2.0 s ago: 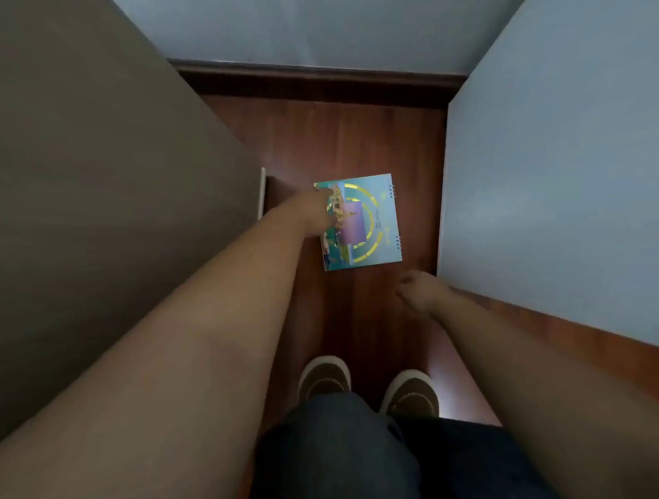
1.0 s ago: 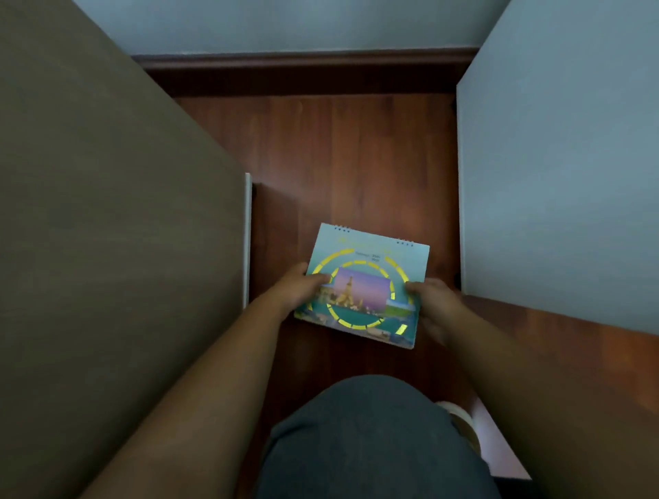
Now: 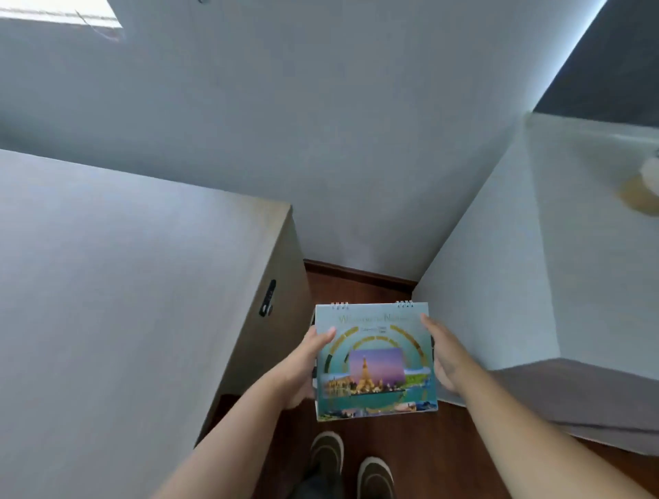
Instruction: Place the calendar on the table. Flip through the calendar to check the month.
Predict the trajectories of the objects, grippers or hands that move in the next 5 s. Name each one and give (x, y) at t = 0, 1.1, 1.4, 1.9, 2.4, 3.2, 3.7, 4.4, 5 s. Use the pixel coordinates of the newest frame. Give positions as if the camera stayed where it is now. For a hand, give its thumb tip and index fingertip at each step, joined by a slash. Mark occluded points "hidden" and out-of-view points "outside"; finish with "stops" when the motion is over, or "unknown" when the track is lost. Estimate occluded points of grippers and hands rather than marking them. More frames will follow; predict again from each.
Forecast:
spiral-bound desk calendar: (375, 361) outside outside outside outside outside outside outside outside
left hand: (337, 330)/(340, 325) outside outside outside outside outside outside outside outside
right hand: (418, 317)/(406, 324) outside outside outside outside outside outside outside outside

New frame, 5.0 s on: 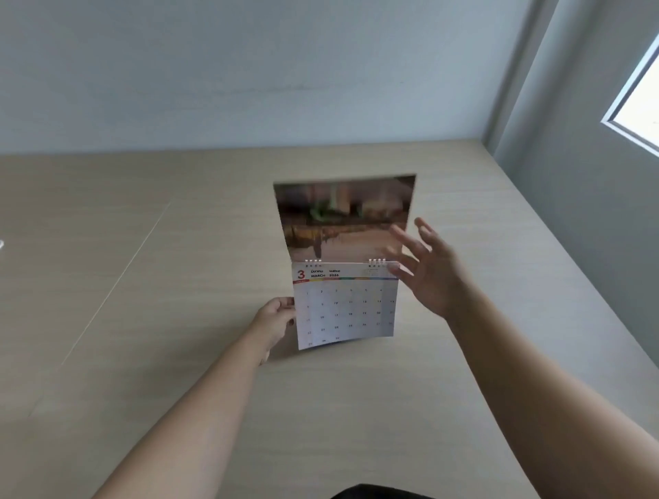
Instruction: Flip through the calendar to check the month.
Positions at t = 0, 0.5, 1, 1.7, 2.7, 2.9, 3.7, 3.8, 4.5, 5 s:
spiral-bound desk calendar: (345, 301) (347, 311) (342, 312) (337, 310) (337, 312) (338, 309) (337, 309) (337, 294) (339, 297) (348, 263)
left hand: (298, 308)/(300, 305) (305, 329)/(306, 317) (288, 301)/(300, 306) (279, 298)/(298, 294) (250, 298)/(287, 298) (255, 297)/(291, 300) (289, 297)/(301, 301) (274, 273)/(297, 280) (286, 265)/(290, 267) (302, 226)/(302, 232)
right hand: (416, 232)/(412, 221) (386, 314)/(383, 295) (387, 312)/(387, 304) (381, 291)/(380, 302) (372, 226)/(376, 210) (377, 245)/(396, 212) (387, 302)/(385, 283) (390, 281)/(379, 272) (391, 258)/(389, 259) (389, 225)/(391, 227)

